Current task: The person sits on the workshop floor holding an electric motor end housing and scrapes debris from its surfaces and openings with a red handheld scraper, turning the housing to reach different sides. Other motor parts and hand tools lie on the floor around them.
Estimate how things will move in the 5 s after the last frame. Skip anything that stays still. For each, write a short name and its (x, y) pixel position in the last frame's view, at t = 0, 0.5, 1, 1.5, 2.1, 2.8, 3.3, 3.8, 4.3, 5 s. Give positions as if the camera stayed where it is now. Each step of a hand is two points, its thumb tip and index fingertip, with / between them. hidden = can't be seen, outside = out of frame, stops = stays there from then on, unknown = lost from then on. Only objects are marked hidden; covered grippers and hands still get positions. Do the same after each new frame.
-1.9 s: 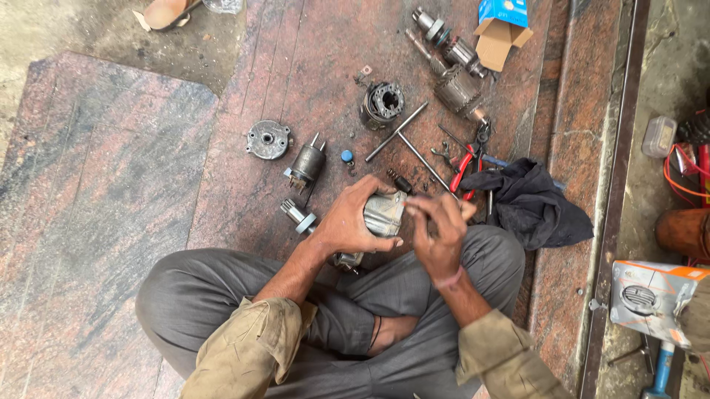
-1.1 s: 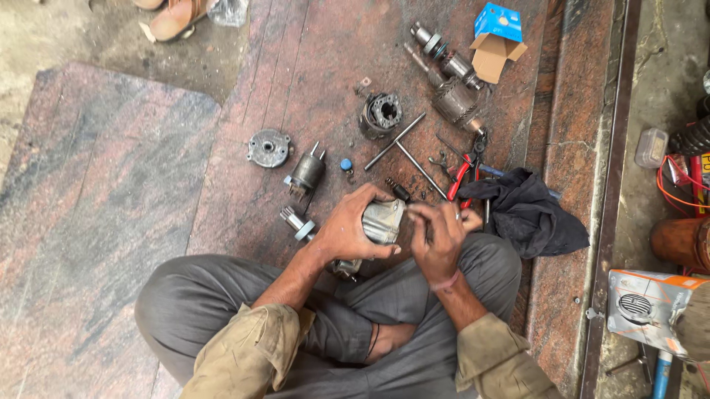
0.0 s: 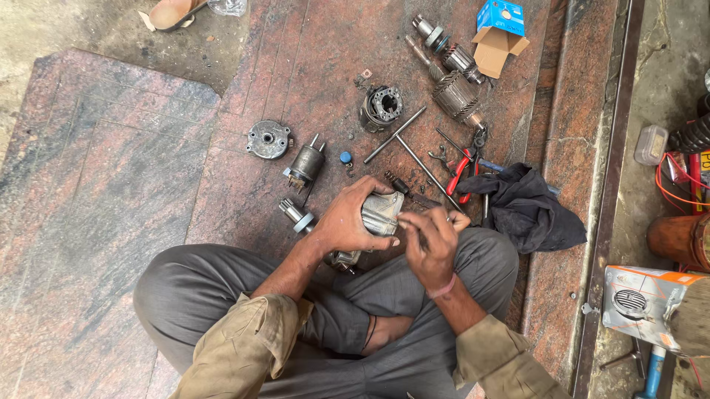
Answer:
silver metal motor end housing: (382, 214) (381, 215) (382, 216) (380, 216) (379, 218) (375, 246) (365, 243) (363, 243) stops
red handheld scraper: (427, 226) (429, 217) (428, 222) (426, 223) (427, 205) (419, 222) (411, 225) stops
left hand: (394, 242)/(388, 191) (394, 246)/(388, 196) (393, 244)/(387, 195) (392, 245)/(386, 194) (391, 247)/(387, 196) (381, 277)/(386, 223) (371, 276)/(379, 211) stops
right hand: (408, 217)/(403, 210) (413, 218)/(410, 209) (412, 218)/(408, 209) (410, 219)/(406, 211) (415, 205)/(413, 200) (399, 224)/(398, 218) (392, 223)/(392, 217) (388, 225)/(387, 219) stops

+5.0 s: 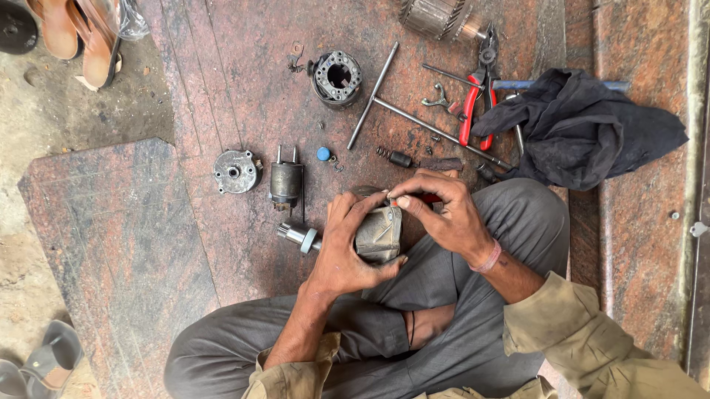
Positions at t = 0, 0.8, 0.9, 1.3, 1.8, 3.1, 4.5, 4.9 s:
silver metal motor end housing: (377, 234) (375, 233) (375, 231) (382, 242) (385, 255) (386, 258) (376, 234) (377, 226)
red handheld scraper: (428, 198) (426, 198) (428, 199) (424, 195) (425, 211) (422, 219) (420, 200) (419, 191)
left hand: (399, 263)/(384, 196) (398, 262)/(382, 190) (401, 259)/(381, 190) (401, 269)/(385, 205) (400, 277)/(383, 219) (402, 277)/(392, 282) (399, 251)/(371, 208) (395, 246)/(379, 195)
right hand: (400, 203)/(396, 197) (401, 203)/(394, 197) (402, 204)/(395, 200) (404, 201)/(398, 199) (401, 227)/(399, 219) (403, 246)/(405, 239) (395, 209)/(397, 206) (392, 198)/(395, 194)

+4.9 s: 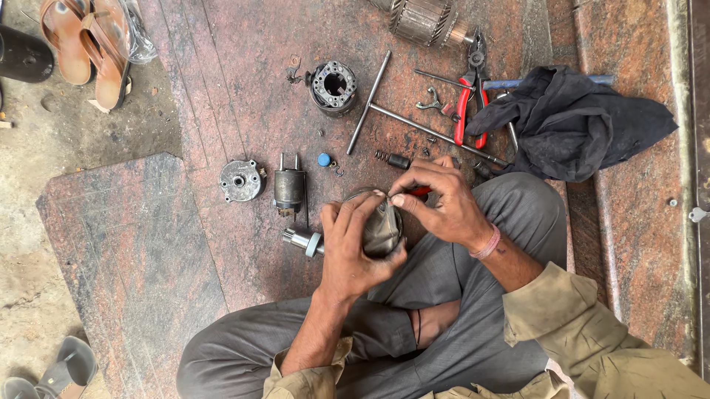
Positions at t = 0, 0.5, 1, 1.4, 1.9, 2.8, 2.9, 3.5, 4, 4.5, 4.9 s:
silver metal motor end housing: (379, 227) (377, 225) (377, 222) (377, 221) (376, 220) (375, 218) (373, 217) (372, 214) (371, 210) stops
left hand: (398, 246)/(379, 196) (396, 241)/(372, 190) (396, 241)/(373, 188) (397, 239)/(373, 188) (396, 239)/(373, 188) (395, 236)/(372, 187) (394, 236)/(372, 187) (394, 232)/(370, 183) (392, 228)/(368, 180) stops
right hand: (392, 199)/(395, 195) (388, 194)/(393, 189) (386, 197)/(392, 194) (388, 193)/(394, 189) (389, 192)/(394, 188) (387, 192)/(391, 189) (389, 189)/(392, 185) (387, 190)/(391, 185) (387, 189)/(391, 184) (388, 193)/(390, 186) (395, 179)/(388, 164)

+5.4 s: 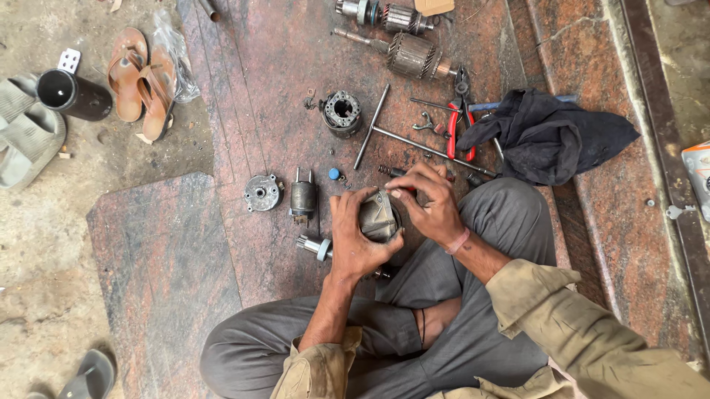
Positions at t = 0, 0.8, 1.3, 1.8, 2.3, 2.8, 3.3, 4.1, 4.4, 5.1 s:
silver metal motor end housing: (377, 216) (377, 217) (376, 218) (378, 217) (384, 215) (391, 212) (394, 210) (396, 207) (398, 207) (401, 203)
red handheld scraper: (413, 193) (414, 200) (411, 198) (420, 214) (429, 199) (447, 196) (452, 201) (453, 200) (454, 199) (459, 205)
left hand: (397, 234)/(373, 190) (397, 234)/(374, 191) (397, 236)/(373, 190) (398, 236)/(372, 188) (405, 234)/(376, 181) (411, 232)/(382, 178) (416, 226)/(383, 176) (415, 218)/(384, 174) (413, 219)/(383, 174) (419, 212)/(388, 170)
right hand: (394, 196)/(391, 190) (394, 203)/(398, 197) (396, 201)/(400, 199) (396, 213)/(393, 209) (404, 204)/(397, 202) (412, 214)/(402, 206) (415, 210)/(404, 202) (414, 205)/(408, 199) (416, 205)/(405, 197) (420, 206)/(413, 197)

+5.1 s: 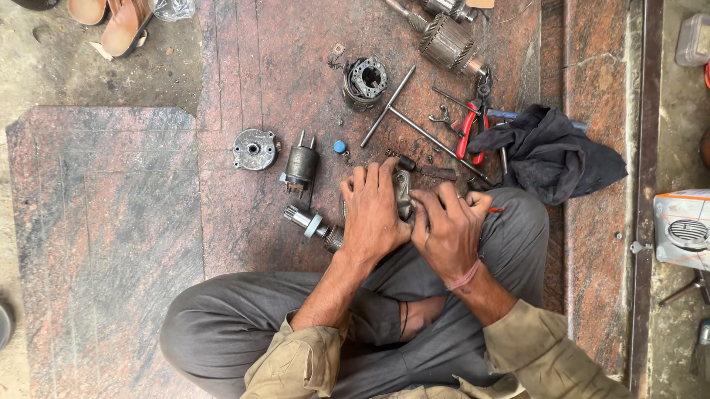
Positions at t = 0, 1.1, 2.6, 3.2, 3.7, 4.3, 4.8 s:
silver metal motor end housing: (399, 194) (409, 190) (397, 201) (392, 206) stops
red handheld scraper: (458, 207) (466, 201) (434, 189) (423, 200) (423, 203) (426, 212) (430, 223)
left hand: (415, 206)/(394, 157) (415, 198)/(399, 155) (417, 222)/(385, 160) (408, 231)/(382, 166) (411, 230)/(381, 167) (409, 231)/(380, 169) (411, 224)/(380, 169)
right hand: (417, 201)/(414, 190) (424, 193)/(422, 181) (412, 192)/(409, 186) (404, 201)/(405, 194) (405, 203)/(406, 198) (406, 207)/(406, 198) (416, 228)/(402, 208)

